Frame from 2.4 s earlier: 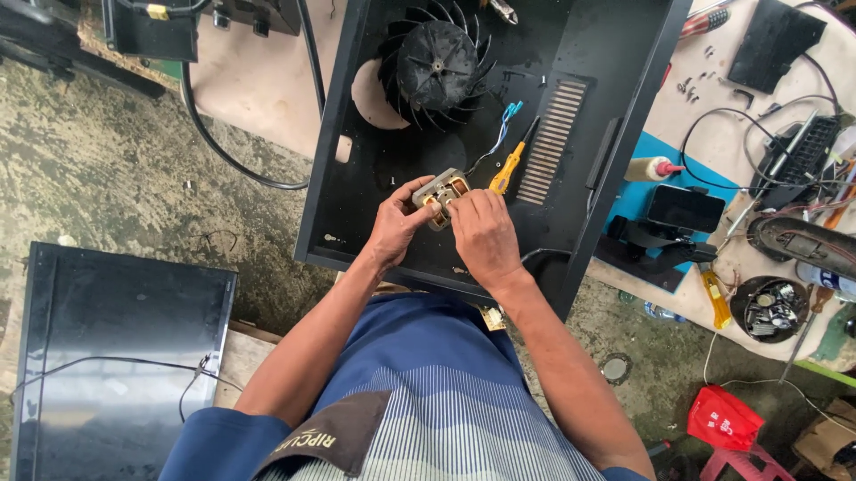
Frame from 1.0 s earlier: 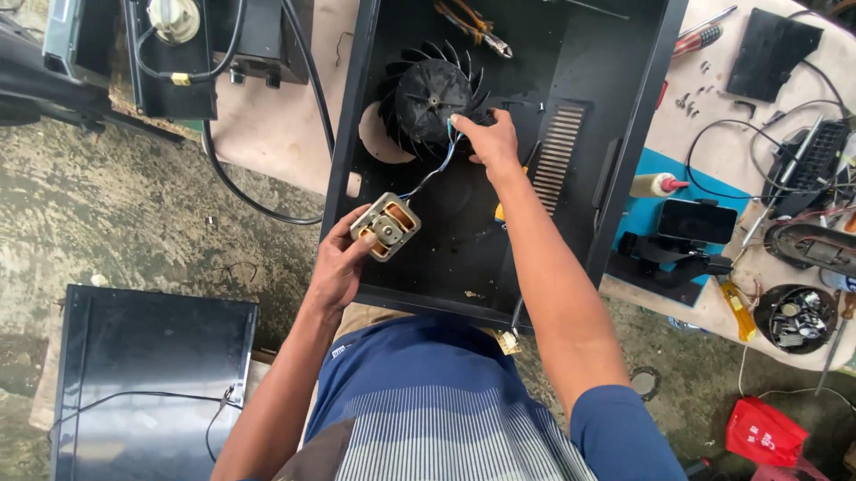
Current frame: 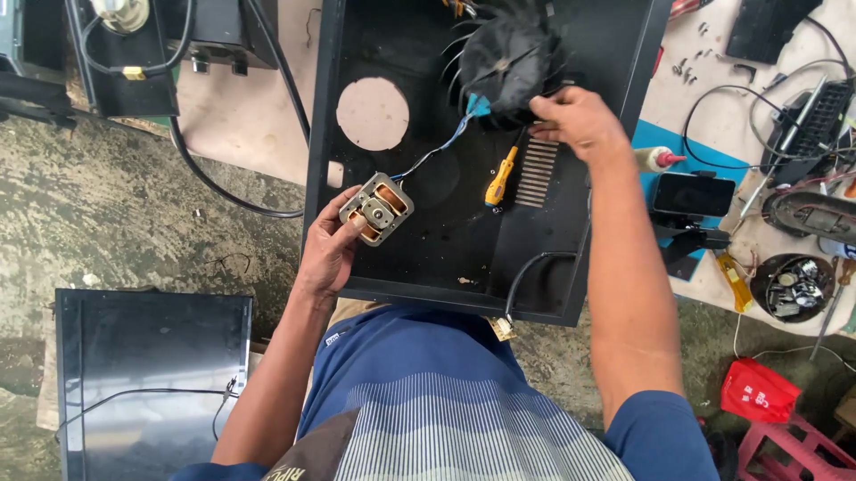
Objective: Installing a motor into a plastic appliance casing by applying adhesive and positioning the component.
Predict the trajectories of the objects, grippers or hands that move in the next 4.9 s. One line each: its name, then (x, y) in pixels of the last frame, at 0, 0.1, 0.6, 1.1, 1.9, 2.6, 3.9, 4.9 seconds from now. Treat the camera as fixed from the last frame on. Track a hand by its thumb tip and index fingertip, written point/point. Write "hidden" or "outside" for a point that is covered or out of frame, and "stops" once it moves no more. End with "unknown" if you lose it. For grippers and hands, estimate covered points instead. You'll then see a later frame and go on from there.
small metal motor with copper coils and wires: (377, 210) (380, 208) (385, 210) (403, 205) (409, 221) stops
black round fan impeller: (506, 64) (525, 57) (542, 34) stops
left hand: (363, 220)/(360, 189) (367, 218)/(364, 188) (371, 219)/(368, 191) (398, 218)/(387, 187) (409, 233)/(397, 203) stops
right hand: (531, 103)/(539, 106) (550, 94)/(559, 99) (572, 80)/(609, 62) (412, 215)/(410, 210) (416, 229)/(422, 233) (410, 229)/(421, 233) (421, 233)/(426, 236) (423, 238)/(422, 240)

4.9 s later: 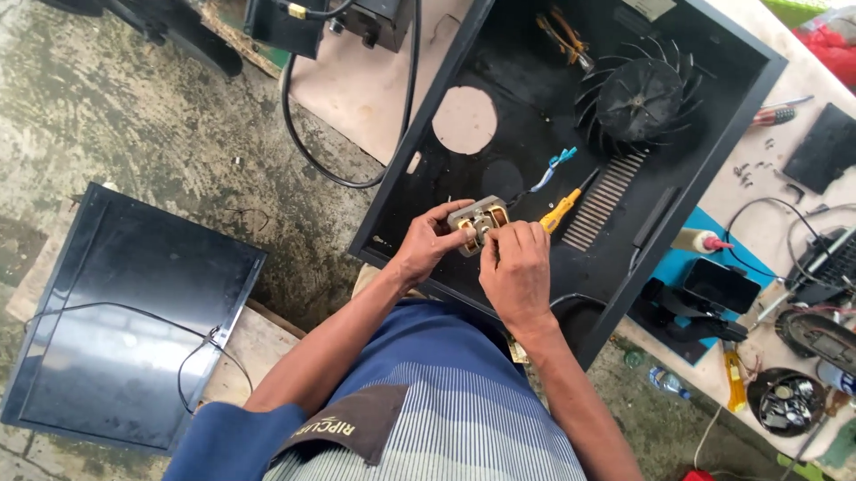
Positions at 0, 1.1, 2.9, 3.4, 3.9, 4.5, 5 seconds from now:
small metal motor with copper coils and wires: (480, 223) (466, 220) (459, 229) (448, 235) (375, 245) (330, 250) (399, 226)
black plastic blower housing: hidden hidden hidden hidden hidden (593, 161) (539, 177)
left hand: (480, 234)/(471, 202) (463, 227)/(454, 196) (447, 230)/(449, 205) (433, 234)/(439, 207) (359, 243)/(369, 212) (295, 266)/(319, 209) (372, 238)/(385, 194)
right hand: (492, 238)/(492, 239) (556, 213)/(570, 212) outside unknown

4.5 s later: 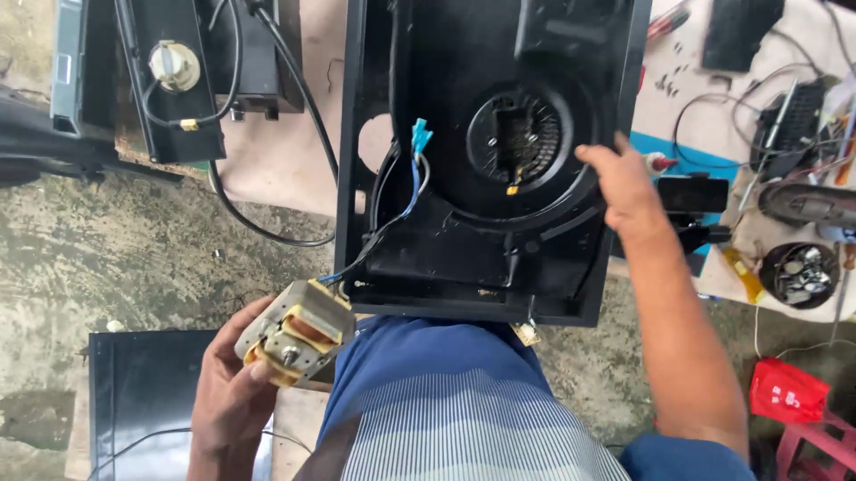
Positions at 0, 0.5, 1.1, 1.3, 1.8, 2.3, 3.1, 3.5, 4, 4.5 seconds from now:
small metal motor with copper coils and wires: (297, 335) (356, 282) (345, 281) (335, 285) (319, 297) (314, 310) (385, 268) (469, 267) (518, 266) (498, 244)
black plastic blower housing: (515, 140) (474, 174) (467, 167) stops
left hand: (266, 369)/(274, 301) (333, 306)/(333, 257) (325, 301)/(320, 258) (318, 305)/(312, 262) (302, 318)/(294, 277) (297, 333)/(291, 292) (374, 292)/(368, 244) (456, 288)/(460, 236) (515, 281)/(504, 238) (491, 249)/(489, 217)
right hand: (581, 148)/(594, 133) (513, 174)/(522, 161) (503, 168)/(513, 157) (502, 174)/(516, 162) (524, 173)/(551, 149) (496, 183)/(483, 166) (491, 229)/(496, 202) (509, 260)/(523, 218) (561, 283)/(565, 253) (492, 276)/(542, 219)

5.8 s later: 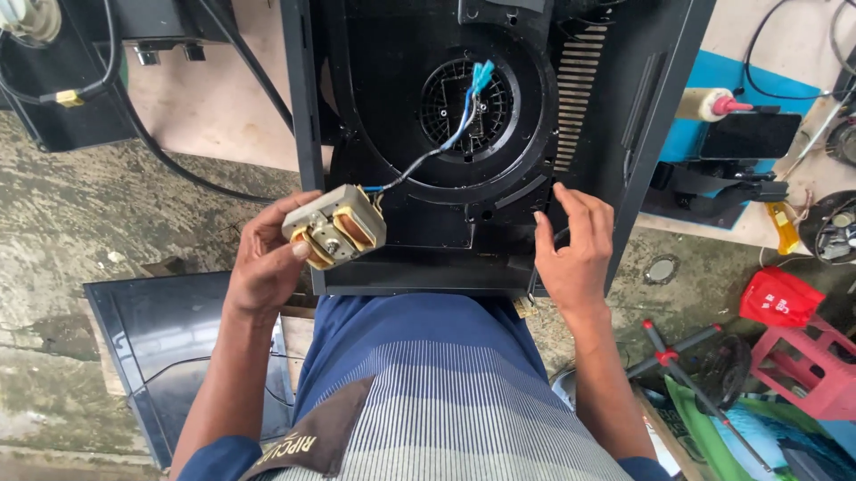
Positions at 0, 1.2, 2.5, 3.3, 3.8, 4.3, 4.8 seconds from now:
small metal motor with copper coils and wires: (334, 227) (406, 217) (430, 175) (458, 148) (462, 135) (462, 145) (480, 129)
left hand: (308, 253)/(317, 195) (391, 223)/(406, 186) (417, 183)/(433, 147) (451, 153)/(455, 119) (455, 137)/(453, 98) (428, 105)/(451, 90) (427, 110)/(456, 102)
right hand: (542, 212)/(558, 184) (483, 213)/(479, 197) (497, 209)/(495, 184) (474, 176)/(484, 114) (478, 165)/(478, 100) (467, 171)/(492, 122) (464, 160)/(511, 129)

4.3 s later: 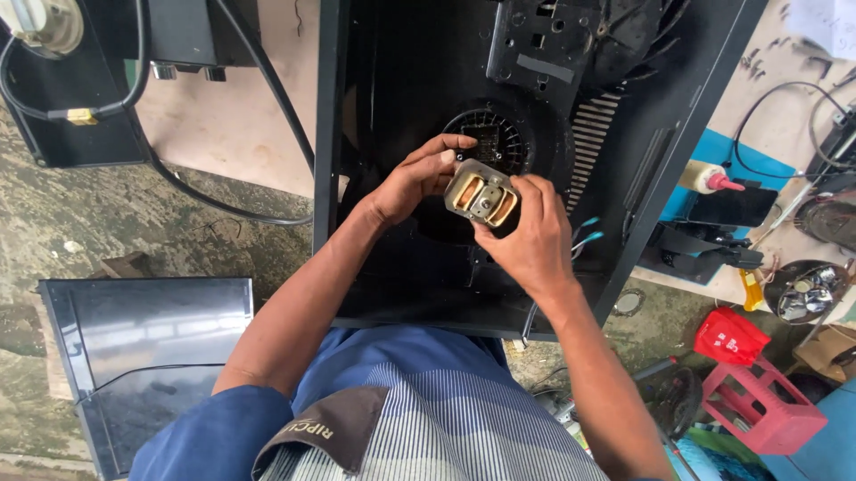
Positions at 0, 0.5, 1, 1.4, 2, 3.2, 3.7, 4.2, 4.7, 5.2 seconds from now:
small metal motor with copper coils and wires: (481, 195) (499, 180) (501, 165) (500, 156) (490, 155) (486, 161) stops
left hand: (455, 156)/(475, 140) (449, 157)/(475, 149) (436, 158)/(456, 145) (444, 168)/(450, 143) (451, 165)/(450, 139) (467, 168)/(457, 148) (460, 169)/(453, 150) (464, 168)/(456, 150) stops
right hand: (482, 219)/(514, 179) (479, 207)/(530, 185) (478, 189)/(530, 175) (473, 176)/(524, 168) (466, 174)/(515, 167) (459, 186)/(511, 177) stops

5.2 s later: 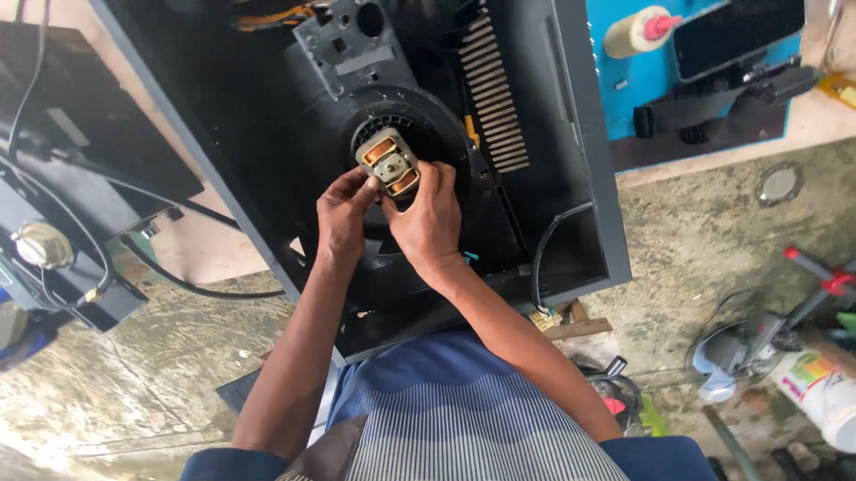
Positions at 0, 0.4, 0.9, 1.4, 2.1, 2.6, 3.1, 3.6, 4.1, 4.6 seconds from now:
yellow-handled screwdriver: (471, 130) (471, 130) (471, 130) (471, 130) (471, 130) (471, 130) (471, 130) (476, 119) (501, 124) (512, 126)
left hand: (382, 178)/(372, 167) (381, 175)/(372, 165) (390, 174)/(378, 155) (391, 176)/(371, 156) (385, 179)/(366, 159) (398, 192)/(357, 157) (422, 248)/(395, 212) (467, 282)/(449, 233) (460, 271)/(452, 229) (440, 282)/(423, 244)
right hand: (386, 202)/(416, 163) (387, 204)/(409, 158) (416, 190)/(356, 148) (401, 183)/(344, 152) (408, 183)/(354, 148) (508, 122)/(496, 114) (516, 162)/(504, 156) (488, 126)/(492, 140) (510, 140)/(503, 134) (509, 134)/(509, 135)

